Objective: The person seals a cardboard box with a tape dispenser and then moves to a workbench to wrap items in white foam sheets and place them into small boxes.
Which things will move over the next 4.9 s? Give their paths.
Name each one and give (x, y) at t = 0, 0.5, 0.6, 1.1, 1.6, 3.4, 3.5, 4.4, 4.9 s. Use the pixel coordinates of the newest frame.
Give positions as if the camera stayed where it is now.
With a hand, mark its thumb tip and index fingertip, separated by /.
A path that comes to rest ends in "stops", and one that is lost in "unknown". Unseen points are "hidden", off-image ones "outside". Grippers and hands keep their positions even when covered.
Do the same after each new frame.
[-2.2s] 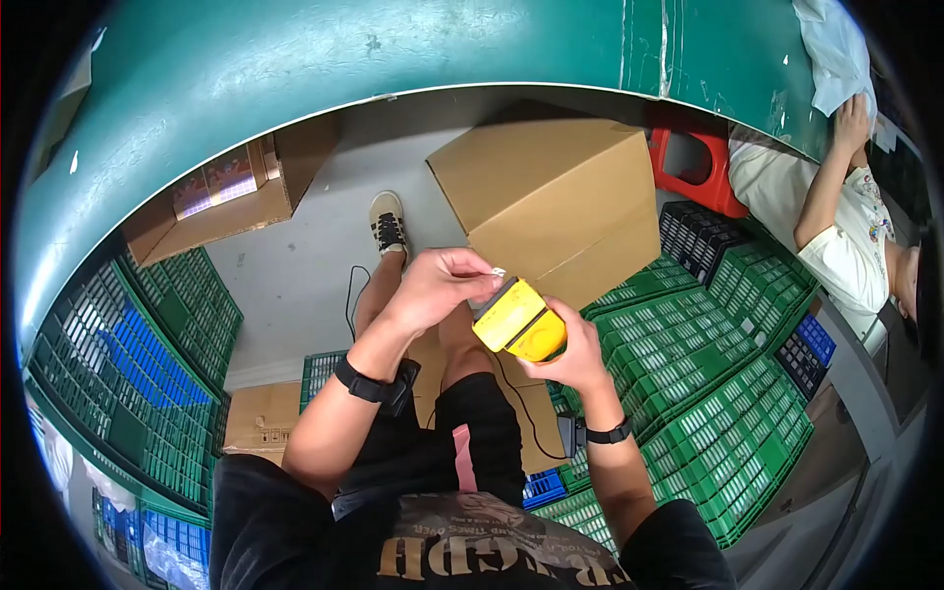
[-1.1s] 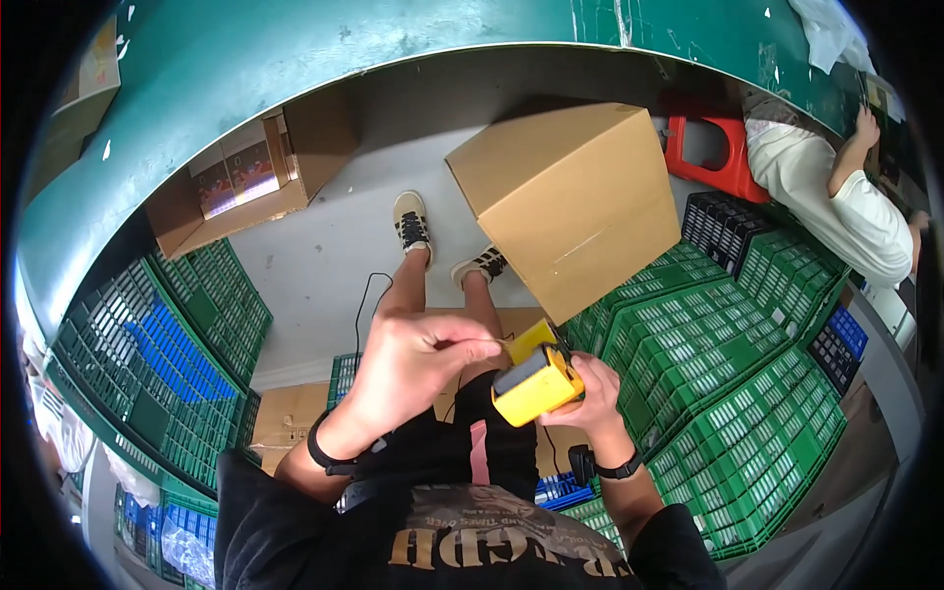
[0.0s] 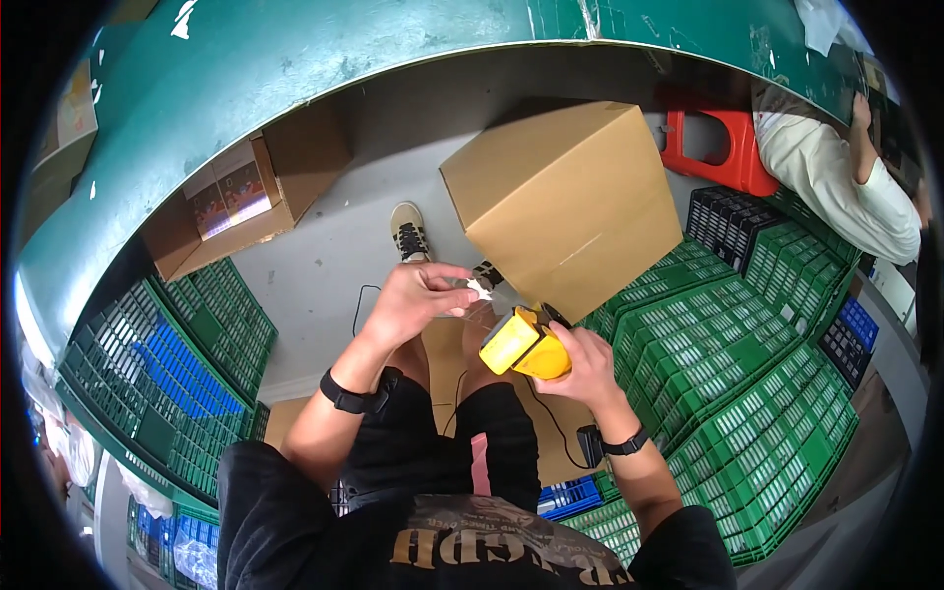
yellow tape dispenser: (525, 344) (517, 347) (503, 350) (533, 341) (523, 321) (519, 313) (519, 313) (510, 310) (506, 313)
left hand: (469, 292)/(470, 283) (455, 284)/(457, 286) (429, 284)/(431, 286) (456, 248)/(456, 251) (458, 215)/(454, 217) (476, 215)/(469, 219) (475, 214)/(468, 218) (472, 182)/(458, 179) (535, 211)/(525, 168)
right hand: (539, 368)/(554, 323) (533, 374)/(547, 330) (517, 376)/(532, 329) (535, 370)/(556, 329) (525, 349)/(547, 305) (520, 344)/(544, 299) (520, 344)/(544, 299) (513, 344)/(538, 301) (511, 345)/(535, 303)

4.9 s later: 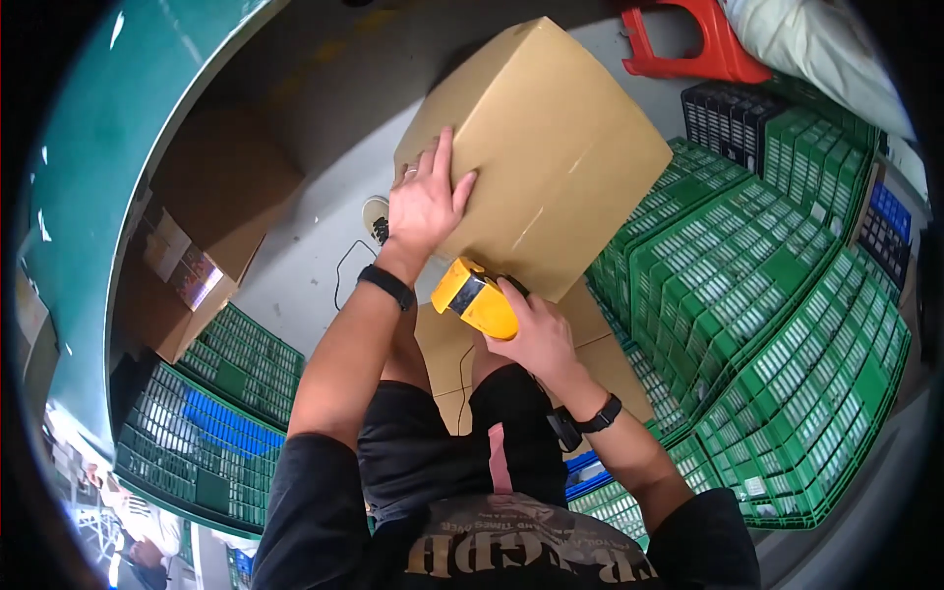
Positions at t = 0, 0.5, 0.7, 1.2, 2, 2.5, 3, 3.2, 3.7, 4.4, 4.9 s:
yellow tape dispenser: (478, 299) (515, 321) (529, 323) (556, 330) (557, 332) (558, 322) (565, 327) (569, 328) (564, 335) (568, 343) (558, 325)
large plain cardboard box: (531, 159) (541, 165) (535, 160) (526, 173) (527, 184) (531, 183) (530, 186) (529, 187) (524, 185) (537, 183) (540, 179)
left hand: (474, 179)/(446, 135) (463, 174)/(439, 134) (455, 171)/(432, 135) (453, 167)/(433, 129) (451, 164)/(426, 129) (455, 165)/(433, 129) (453, 164)/(431, 130) (451, 165)/(430, 132) (449, 162)/(427, 131) stops
right hand: (494, 332)/(506, 281) (529, 349)/(541, 302) (541, 354)/(553, 310) (566, 355)/(578, 318) (573, 355)/(584, 318) (578, 348)/(584, 313) (582, 346)/(590, 312) (586, 349)/(595, 316) (583, 362)/(589, 323) (585, 369)/(598, 334) (577, 349)/(592, 318)

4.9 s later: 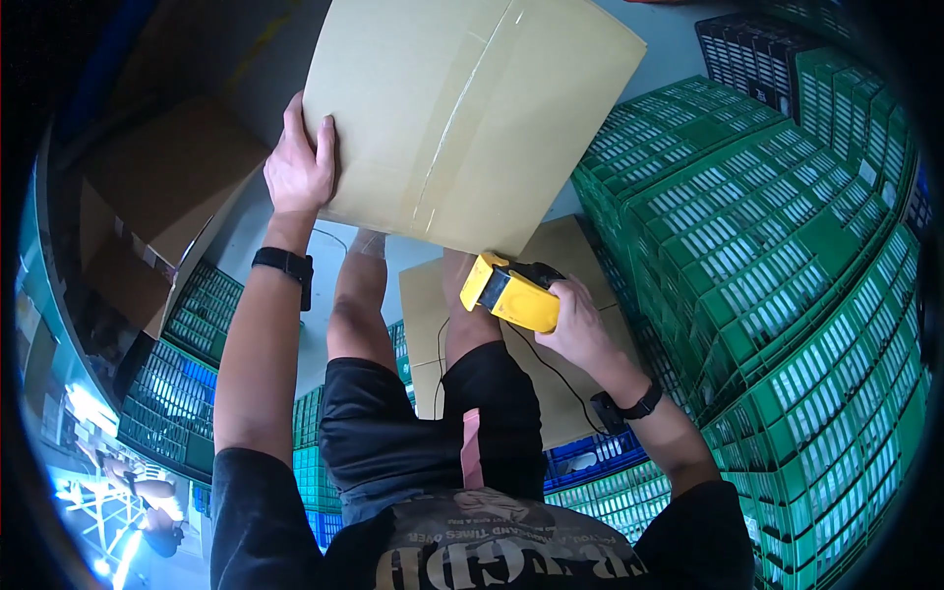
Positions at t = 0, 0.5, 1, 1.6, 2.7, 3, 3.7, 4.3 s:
yellow tape dispenser: (512, 294) (521, 307) (522, 297) (524, 299) (529, 298) (532, 305) (542, 312) (576, 310)
left hand: (328, 119)/(301, 94) (329, 119)/(302, 94) (436, 340)/(440, 329) (532, 305)/(529, 286) (401, 271)/(400, 267) (346, 120)/(318, 106) (337, 122)/(308, 106) (330, 121)/(307, 108)
right hand: (541, 324)/(553, 286) (551, 335)/(567, 295) (545, 336)/(569, 291) (537, 346)/(562, 301) (555, 330)/(562, 282) (559, 330)/(568, 292) (572, 335)/(585, 302) (599, 331)/(610, 304)

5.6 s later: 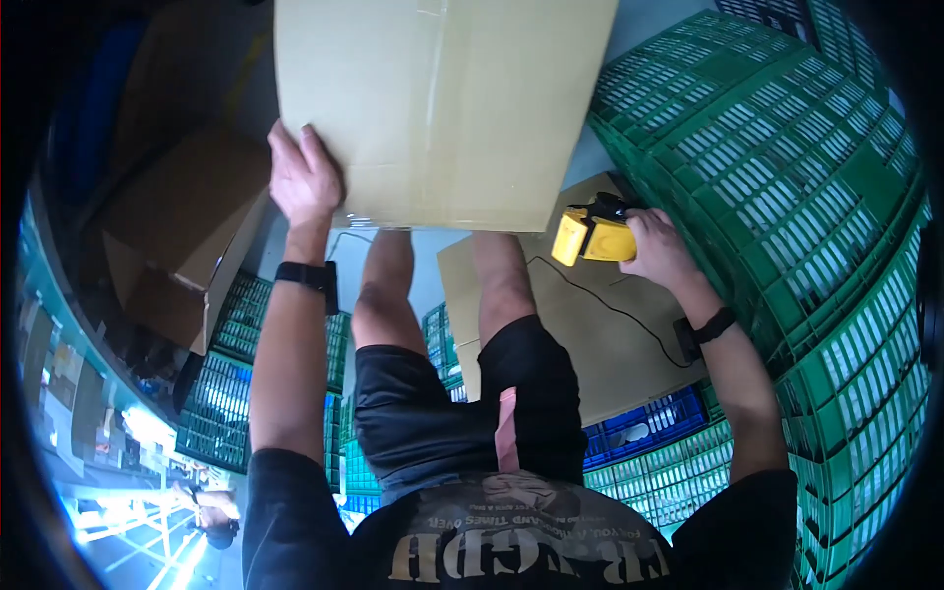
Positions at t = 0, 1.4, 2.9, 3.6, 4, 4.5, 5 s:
yellow tape dispenser: (594, 233) (605, 238) (594, 231) (577, 217) (542, 210) (537, 247) (580, 285)
large plain cardboard box: (435, 103) (388, 83) (361, 96) (369, 89) (371, 72) (389, 71) (389, 77)
left hand: (310, 125)/(292, 115) (292, 131)/(272, 121) (285, 136)/(271, 123) (288, 133)/(270, 125) (289, 126)/(270, 123) (375, 170)/(351, 123) (487, 190)/(479, 181)
right hand: (627, 255)/(632, 223) (629, 257)/(635, 222) (626, 252)/(626, 211) (603, 252)/(605, 208) (566, 225)/(566, 201) (524, 250)/(537, 231) (544, 300)/(575, 269)

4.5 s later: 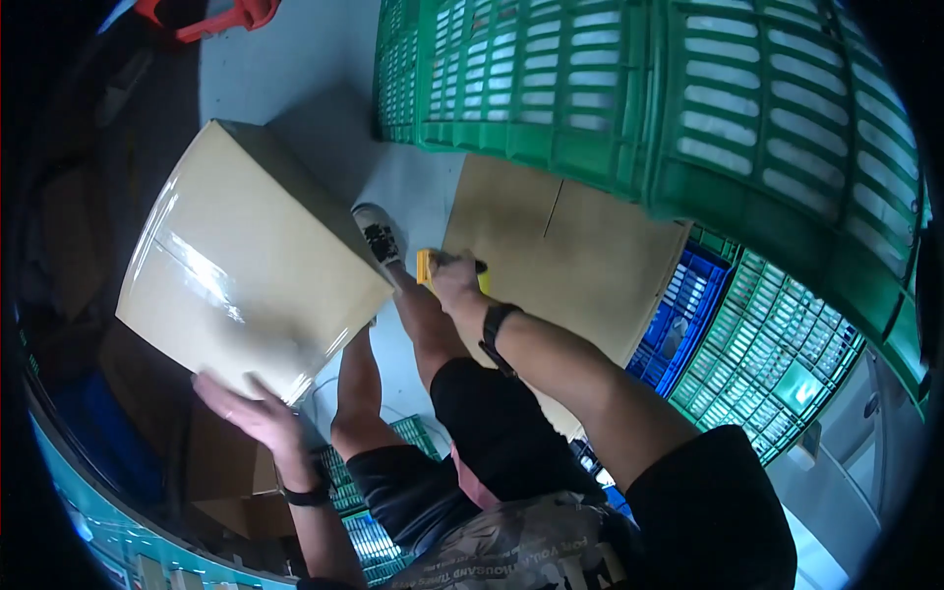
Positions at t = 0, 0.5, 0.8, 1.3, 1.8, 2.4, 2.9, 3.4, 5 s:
yellow tape dispenser: (443, 270) (483, 274) (371, 239) (125, 536) (112, 537) stops
large plain cardboard box: (248, 258) (260, 252) (260, 252) (260, 252) (260, 252) (260, 125) (260, 137) (258, 130) (274, 115)
left hand: (252, 373)/(216, 366) (359, 280)/(350, 278) (378, 257)/(363, 252) (286, 403)/(298, 392) (256, 398)/(261, 370) (257, 356)/(262, 352) (255, 400)/(254, 396) (254, 381)/(256, 376) (343, 312)/(351, 304)
right hand: (430, 286)/(427, 262) (460, 317)/(461, 271) (413, 272)/(393, 203) (112, 516)/(102, 496) unknown

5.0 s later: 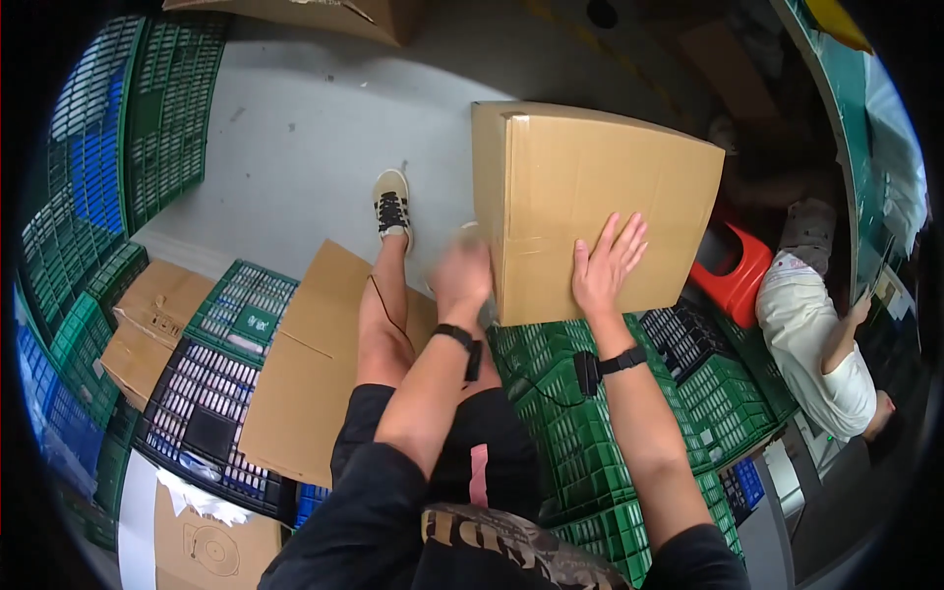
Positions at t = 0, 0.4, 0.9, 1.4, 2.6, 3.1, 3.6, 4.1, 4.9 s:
large plain cardboard box: (593, 211) (609, 213) (613, 215) (606, 218) (639, 240) (609, 215) (331, 191) (228, 169) hidden
left hand: (474, 248)/(459, 242) (499, 240)/(497, 241) (505, 313)/(527, 304) (466, 231)/(484, 223) (543, 193)/(510, 170) (538, 208)/(538, 198) (285, 286)/(283, 271) (283, 236)/(275, 228) unknown

